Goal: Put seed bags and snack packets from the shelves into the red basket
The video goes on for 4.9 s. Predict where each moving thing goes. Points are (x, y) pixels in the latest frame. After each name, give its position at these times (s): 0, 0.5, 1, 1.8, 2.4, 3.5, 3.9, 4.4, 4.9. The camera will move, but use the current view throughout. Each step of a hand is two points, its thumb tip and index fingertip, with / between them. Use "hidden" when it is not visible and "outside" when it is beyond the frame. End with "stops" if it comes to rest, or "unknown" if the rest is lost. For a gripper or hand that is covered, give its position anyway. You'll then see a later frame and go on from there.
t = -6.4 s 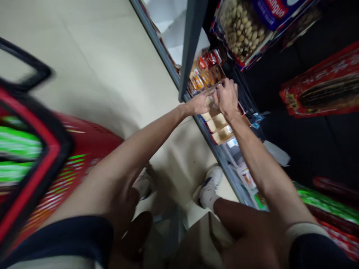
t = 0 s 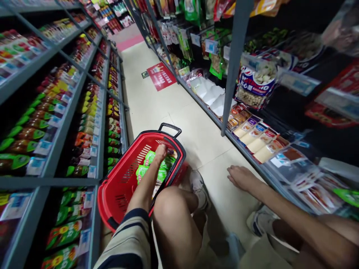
purple and white snack packet: hidden (203, 149) (260, 143) (275, 130) (254, 143) (251, 122) (252, 121) hidden hidden
left hand: (169, 151)/(169, 152) (195, 130)/(191, 134) (256, 136)/(249, 138) (261, 148)/(256, 151) (248, 151)/(249, 155) (253, 132)/(254, 125) (223, 147)/(223, 150) (169, 156)/(170, 155) (163, 146)/(155, 142)
right hand: (230, 176)/(230, 175) (231, 145)/(221, 147) (247, 139)/(246, 139) (290, 117)/(295, 120) (262, 137)/(261, 137) (254, 118)/(253, 117) (253, 140)/(253, 140) (245, 183)/(245, 185) unknown

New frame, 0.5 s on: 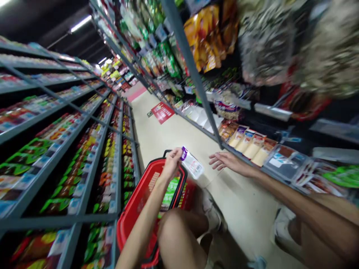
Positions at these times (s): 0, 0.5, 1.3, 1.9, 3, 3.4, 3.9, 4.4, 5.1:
purple and white snack packet: (191, 162) (232, 148) (239, 137) (235, 149) (241, 130) (237, 130) hidden hidden hidden
purple and white snack packet: hidden hidden hidden hidden hidden hidden hidden (158, 168) (244, 144)
left hand: (183, 150)/(182, 153) (225, 144)/(226, 146) (237, 151)/(236, 155) (237, 156)/(239, 160) (247, 139)/(246, 132) (216, 158)/(218, 160) (176, 177)/(177, 176) (168, 168)/(161, 166) (251, 161)/(250, 164)
right hand: (213, 155)/(209, 158) (224, 147)/(226, 147) (244, 126)/(247, 127) (239, 143)/(238, 143) (241, 127)/(241, 126) (243, 146)/(244, 145) (239, 185)/(242, 188) unknown

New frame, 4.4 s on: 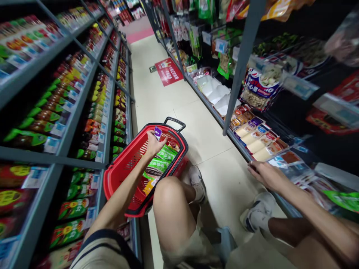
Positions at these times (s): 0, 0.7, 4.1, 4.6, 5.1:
purple and white snack packet: (156, 134) (280, 140) hidden hidden hidden
red and white snack packet: hidden hidden hidden (200, 139) (254, 148)
left hand: (167, 137)/(160, 133) (282, 162)/(270, 163) unknown

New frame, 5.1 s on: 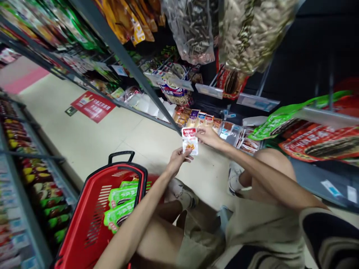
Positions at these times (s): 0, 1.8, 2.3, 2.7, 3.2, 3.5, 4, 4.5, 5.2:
green sunflower seed bag: (119, 217) (119, 217) (119, 217) (87, 235) hidden (198, 176) (223, 157) (255, 164) (280, 166)
left hand: (195, 152)/(192, 153) (134, 170)/(140, 165) (132, 220)/(127, 205) unknown
right hand: (192, 137)/(193, 138) (210, 143)/(214, 142) (205, 166)/(206, 161) (198, 169)/(199, 164) (175, 184)/(163, 175) (217, 184)/(215, 151) (238, 169)/(241, 152) (267, 172)/(272, 156) (291, 172)/(284, 161)

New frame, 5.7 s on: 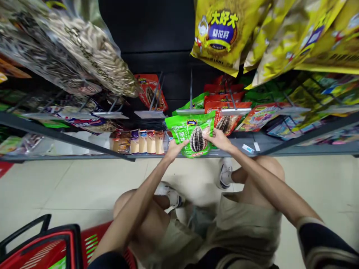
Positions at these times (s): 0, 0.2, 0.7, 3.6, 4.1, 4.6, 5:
green sunflower seed bag: (192, 134) (193, 137) (191, 131) (189, 124) stops
green sunflower seed bag: outside outside outside outside outside outside (130, 147)
left hand: (191, 142)/(187, 139) (190, 142)/(186, 139) (187, 135)/(183, 133) outside outside unknown
right hand: (202, 137)/(203, 133) (202, 139)/(203, 137) (200, 133)/(202, 129) (196, 157)/(199, 155) (199, 162)/(202, 161) (165, 174)/(163, 168) (164, 173)/(167, 154)

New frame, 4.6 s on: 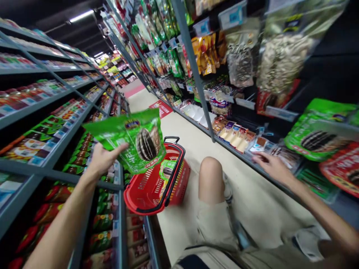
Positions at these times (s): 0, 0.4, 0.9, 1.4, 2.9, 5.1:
green sunflower seed bag: (196, 161) (318, 112) (343, 134) (299, 153) (315, 151) (307, 143)
right hand: (258, 160)/(255, 156) (351, 139)/(326, 136) outside (317, 173)/(315, 167) (330, 160)/(338, 161) (285, 192)/(295, 193)

